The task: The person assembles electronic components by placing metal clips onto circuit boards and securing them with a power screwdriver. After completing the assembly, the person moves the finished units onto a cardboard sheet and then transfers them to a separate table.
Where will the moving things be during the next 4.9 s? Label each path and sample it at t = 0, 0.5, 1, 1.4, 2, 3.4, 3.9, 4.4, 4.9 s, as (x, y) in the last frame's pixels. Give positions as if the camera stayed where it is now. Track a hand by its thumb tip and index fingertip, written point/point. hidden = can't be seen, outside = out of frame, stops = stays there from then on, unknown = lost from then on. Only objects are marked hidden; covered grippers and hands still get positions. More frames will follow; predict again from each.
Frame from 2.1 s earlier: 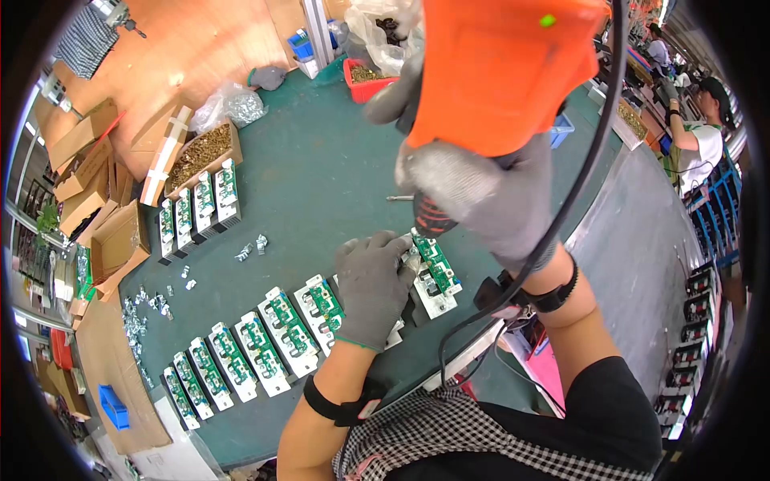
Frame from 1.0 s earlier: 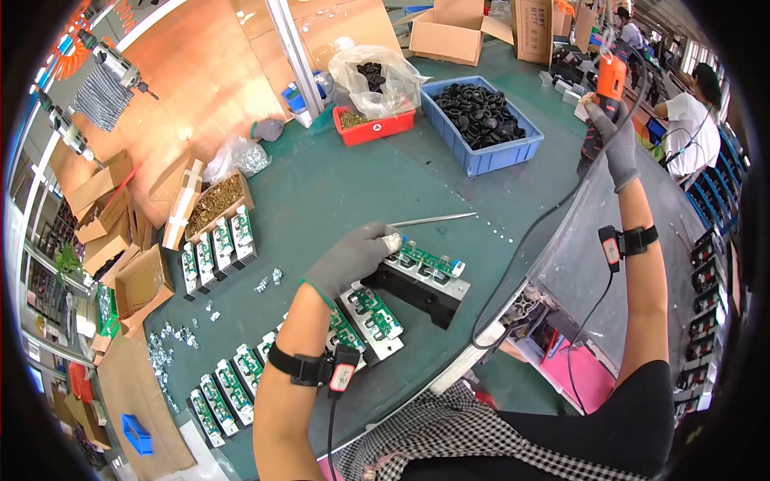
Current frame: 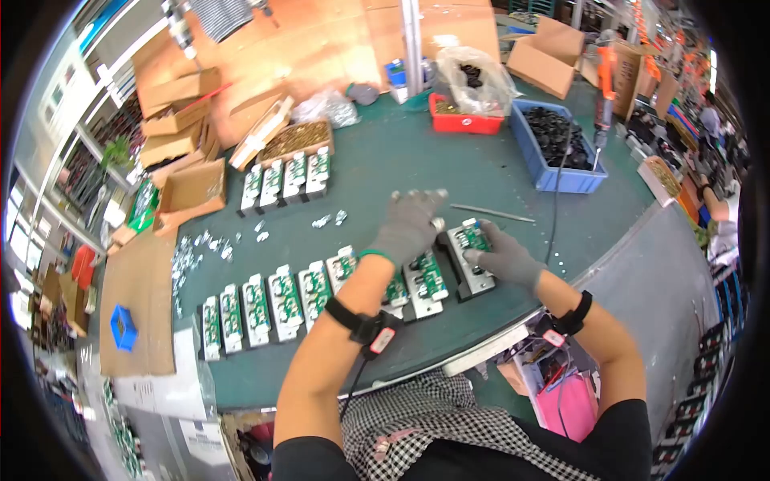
circuit board unit: (469, 256) (460, 259) (466, 231) (482, 242) (283, 360) outside stops
circuit board unit: (423, 280) (423, 280) (448, 256) (464, 260) (266, 391) outside stops
circuit board unit: (392, 290) (392, 290) (421, 271) (440, 272) (245, 404) outside stops
circuit board unit: (344, 272) (344, 272) (376, 273) (405, 280) (220, 417) hidden hidden hidden hidden
circuit board unit: (315, 295) (314, 286) (357, 301) (382, 295) (209, 425) hidden hidden hidden hidden
circuit board unit: (285, 303) (285, 303) (285, 303) (285, 303) (285, 303) (285, 303) (285, 303) (285, 303) (268, 297)
left hand: (436, 222)/(436, 197) (372, 332)/(344, 280) (376, 318)/(329, 291) (398, 313)/(346, 291) (227, 457)/(172, 432) unknown
right hand: (474, 251)/(483, 219) (452, 267)/(463, 230) (479, 249)/(476, 230) (496, 259)/(484, 239) (313, 379)/(298, 333) unknown

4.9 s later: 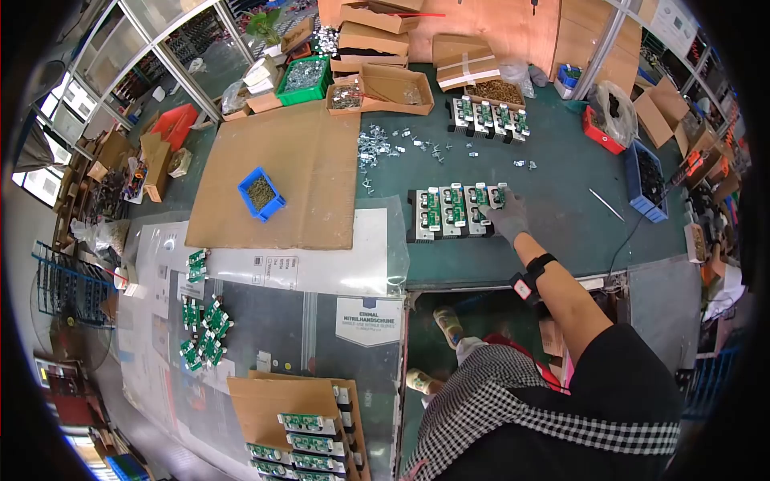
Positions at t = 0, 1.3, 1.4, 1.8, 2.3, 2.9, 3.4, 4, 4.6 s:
circuit board unit: (301, 422) (301, 422) (301, 422) (301, 422) (301, 422) (301, 422) (312, 412) (324, 409) (273, 437)
circuit board unit: (319, 440) (319, 440) (319, 440) (319, 440) (319, 440) (319, 440) (314, 440) (328, 435) (277, 461)
circuit board unit: (316, 463) hidden hidden hidden hidden hidden (314, 463) (324, 458) (281, 480)
circuit board unit: (317, 474) (317, 474) (317, 474) (317, 474) hidden hidden (319, 477) (328, 473) outside
circuit board unit: (498, 202) (280, 323) (248, 349) (243, 357) (255, 349) (302, 398) (307, 395) (319, 393) (262, 418)
circuit board unit: (478, 208) (267, 356) (240, 381) (243, 383) (247, 378) (240, 389) (247, 386) (260, 379) (222, 416)
circuit board unit: (454, 208) (256, 381) (238, 404) (247, 407) (246, 409) (246, 409) (250, 405) (259, 401) (225, 438)
circuit board unit: (427, 212) (257, 398) (243, 419) (259, 420) (258, 425) (257, 432) (260, 427) (269, 424) (237, 455)
circuit board unit: (269, 453) (269, 453) (269, 453) (269, 453) (269, 453) (269, 453) (268, 452) (276, 447) (250, 478)
circuit board unit: (273, 470) (273, 470) (273, 470) (273, 470) (273, 470) (273, 470) (271, 467) (278, 464) outside
cardboard sheet stack: (295, 427) (295, 427) (295, 427) (295, 427) (295, 427) (295, 427) (296, 441) (303, 438) (261, 461)
left hand: (231, 476)/(222, 479) (286, 410)/(245, 419) (271, 426)/(238, 439) (273, 437)/(268, 437) (239, 384)/(229, 371) (226, 413)/(212, 407) outside outside outside
right hand: (486, 208)/(506, 191) (288, 334)/(280, 319) (255, 359)/(250, 346) (252, 360)/(248, 351) (258, 358)/(256, 346) (297, 395)/(285, 374) (266, 402)/(269, 391) (290, 376)/(301, 384) (231, 404)/(243, 412)

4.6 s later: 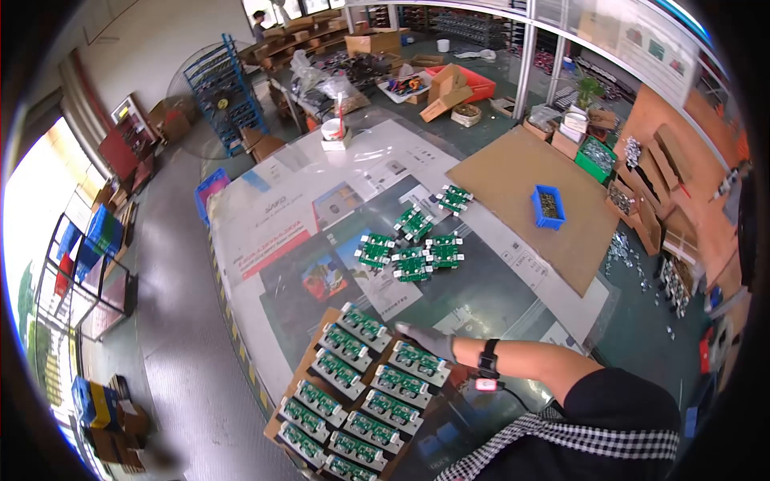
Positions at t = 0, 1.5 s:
circuit board unit: (365, 326) (363, 309)
cardboard sheet stack: (357, 397) (338, 335)
loose green circuit board: (454, 200) (461, 236)
loose green circuit board: (375, 250) (417, 263)
left hand: (300, 442)/(313, 428) (448, 291)/(427, 258)
right hand: (397, 326)/(389, 340) (469, 242)/(463, 229)

